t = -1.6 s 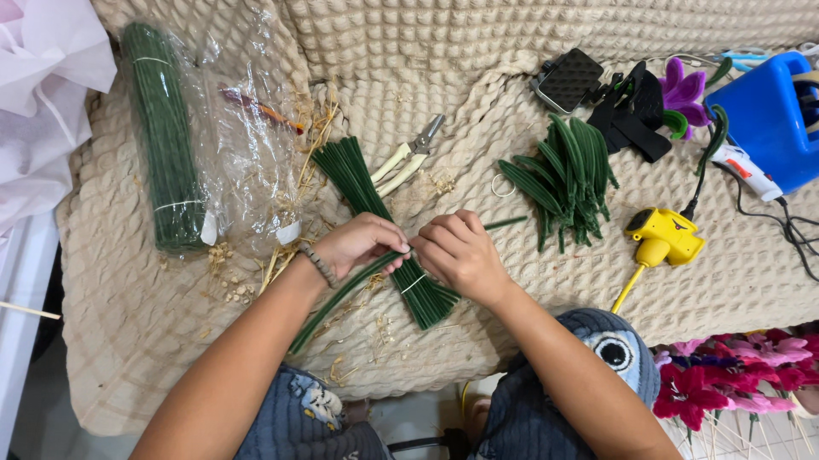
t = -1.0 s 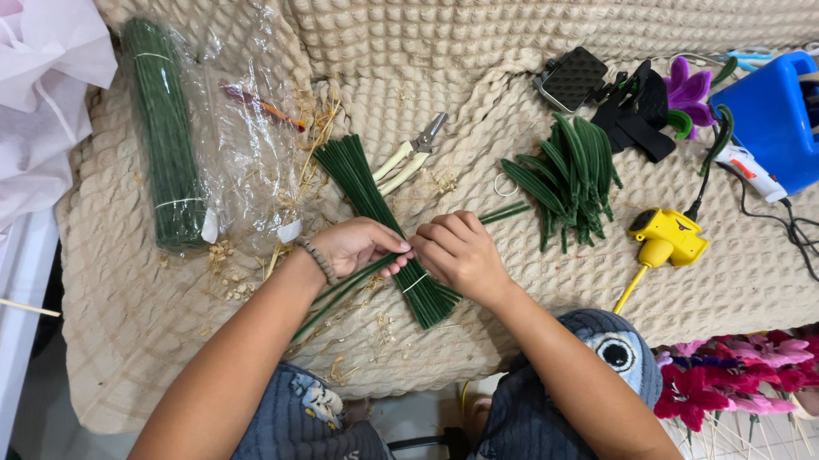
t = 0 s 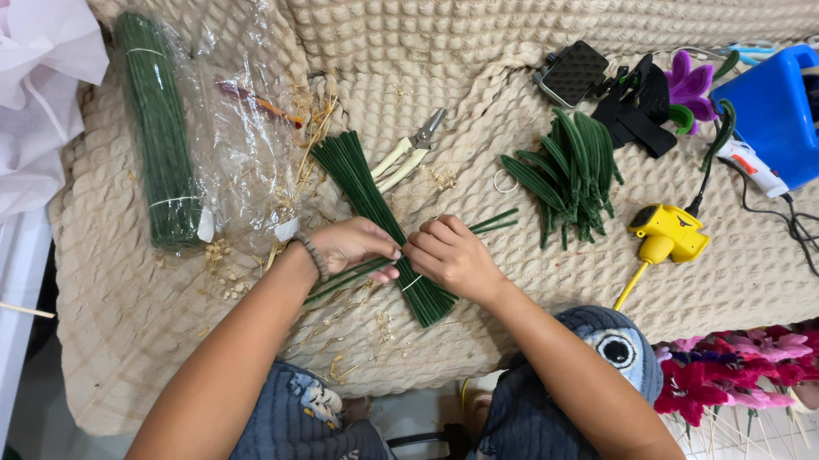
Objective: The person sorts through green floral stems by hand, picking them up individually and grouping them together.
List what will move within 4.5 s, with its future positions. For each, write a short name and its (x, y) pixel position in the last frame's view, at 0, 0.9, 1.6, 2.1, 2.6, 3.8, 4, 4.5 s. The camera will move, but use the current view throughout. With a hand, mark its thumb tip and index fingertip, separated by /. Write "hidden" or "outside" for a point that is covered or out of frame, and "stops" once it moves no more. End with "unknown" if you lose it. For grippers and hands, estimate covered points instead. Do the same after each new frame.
green pipe cleaner stems (leaf): (399, 256) (438, 242) (422, 263) (433, 247) (441, 250) (454, 271) (458, 274) (438, 239)
left hand: (401, 257)/(401, 260) (432, 234)/(429, 234) (422, 267)/(421, 264) (427, 239)/(425, 238) (437, 212)/(440, 212) (434, 232)/(443, 214) (421, 253)/(427, 235) (414, 226)/(406, 231)
right hand: (405, 251)/(410, 251) (438, 233)/(431, 232) (426, 259)/(431, 265) (430, 238)/(424, 236) (436, 220)/(432, 216) (431, 242)/(427, 253) (429, 257)/(430, 275) (439, 243)/(453, 270)

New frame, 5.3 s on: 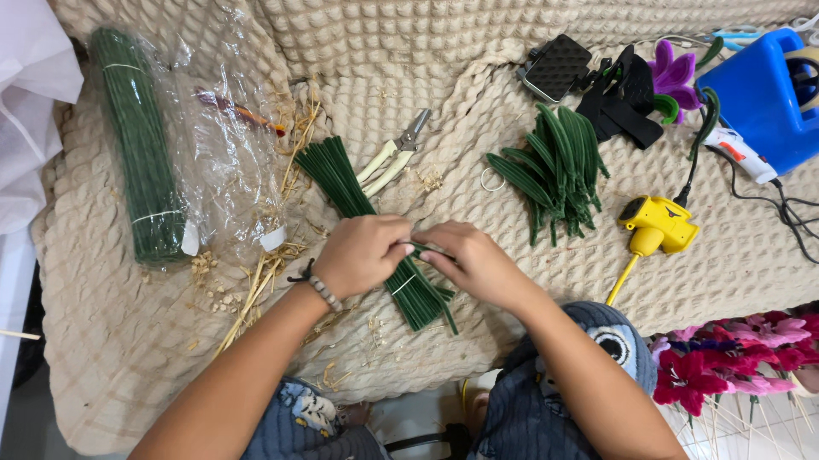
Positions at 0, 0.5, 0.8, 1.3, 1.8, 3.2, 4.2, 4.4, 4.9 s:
green pipe cleaner stems (leaf): (417, 249) (410, 254) (406, 262) (392, 243) (407, 227) (410, 249) (418, 275) (419, 275) (384, 230)
left hand: (407, 249)/(401, 250) (394, 246)/(376, 255) (403, 249)/(389, 264) (368, 220)/(362, 240) (390, 216)/(405, 197) (397, 232)/(416, 224) (414, 207)/(450, 188) (420, 213)/(453, 188) (362, 187)/(421, 168)
right hand: (421, 253)/(411, 247) (414, 261)/(419, 261) (404, 258)/(397, 273) (410, 254)/(409, 277) (426, 241)/(425, 262) (415, 260)/(412, 279) (410, 259)/(391, 277) (404, 264)/(399, 292) (426, 248)/(423, 273)

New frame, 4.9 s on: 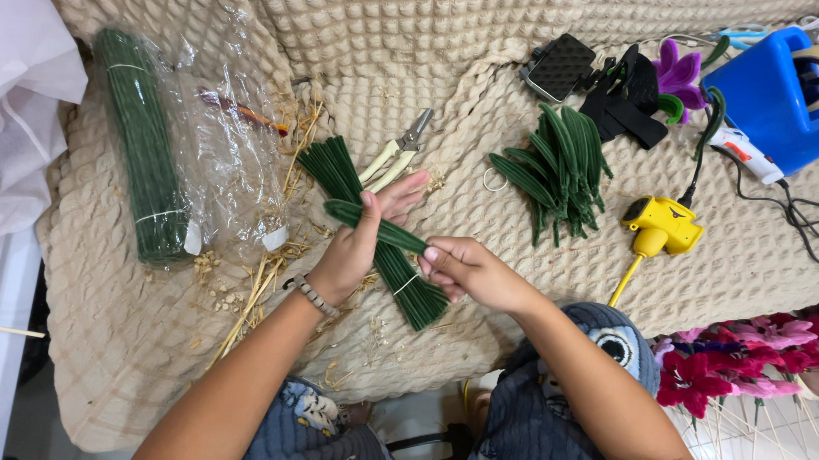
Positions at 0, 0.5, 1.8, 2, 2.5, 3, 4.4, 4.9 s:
green pipe cleaner stems (leaf): (386, 231) (399, 256) (387, 244) (387, 239) (362, 232) (357, 247) (364, 224) (367, 230)
left hand: (365, 189)/(423, 170) (427, 227)/(468, 220) (410, 213)/(451, 193) (431, 244)/(451, 207) (401, 213)/(438, 171) (395, 217)/(410, 164) (403, 212)/(440, 182) (409, 217)/(452, 189)
right hand: (429, 250)/(425, 275) (416, 279)/(411, 276) (407, 279)/(400, 305) (416, 276)/(414, 300) (432, 255)/(423, 234) (420, 254)/(409, 231) (427, 253)/(411, 229) (425, 260)/(423, 287)

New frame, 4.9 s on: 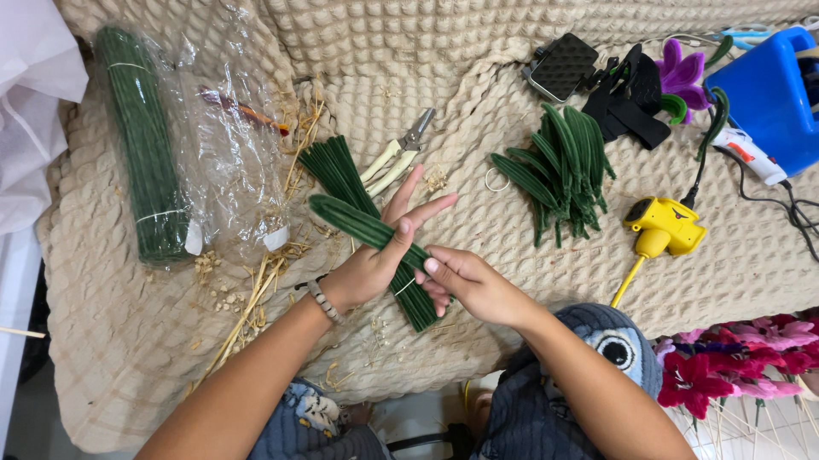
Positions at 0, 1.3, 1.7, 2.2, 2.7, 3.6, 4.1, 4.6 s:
green pipe cleaner stems (leaf): (369, 230) (378, 280) (361, 292) (366, 276) (357, 266) (389, 243) (411, 252) (383, 278)
left hand: (411, 217)/(455, 189) (412, 263)/(416, 277) (411, 272)/(410, 285) (418, 278)/(416, 288) (408, 268)/(422, 266) (417, 240)/(419, 244) (434, 250)/(435, 249) (420, 252)/(420, 266)
right hand: (426, 260)/(424, 287) (426, 264)/(422, 250) (421, 269)/(414, 264) (426, 269)/(445, 281) (431, 268)/(432, 284) (425, 250)/(421, 260) (460, 228)/(448, 234) (430, 249)/(420, 246)

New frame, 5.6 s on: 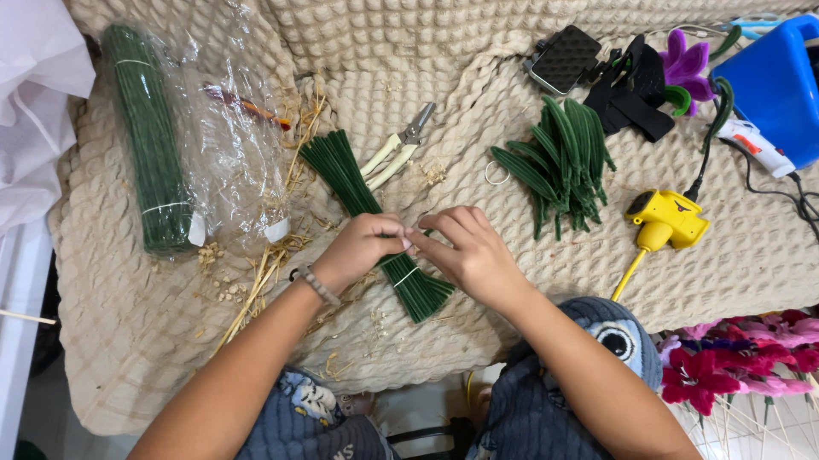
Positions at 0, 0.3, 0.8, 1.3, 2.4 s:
green pipe cleaner stems (leaf): (381, 258) (372, 271) (353, 227) (366, 205) (403, 181)
left hand: (410, 246)/(412, 252) (411, 257)/(421, 260) (414, 239)/(420, 246) (429, 240)/(429, 235) (428, 228)/(443, 204)
right hand: (417, 249)/(411, 239) (415, 253)/(421, 253) (432, 241)/(442, 259) (440, 234)/(438, 254) (423, 239)/(419, 255)

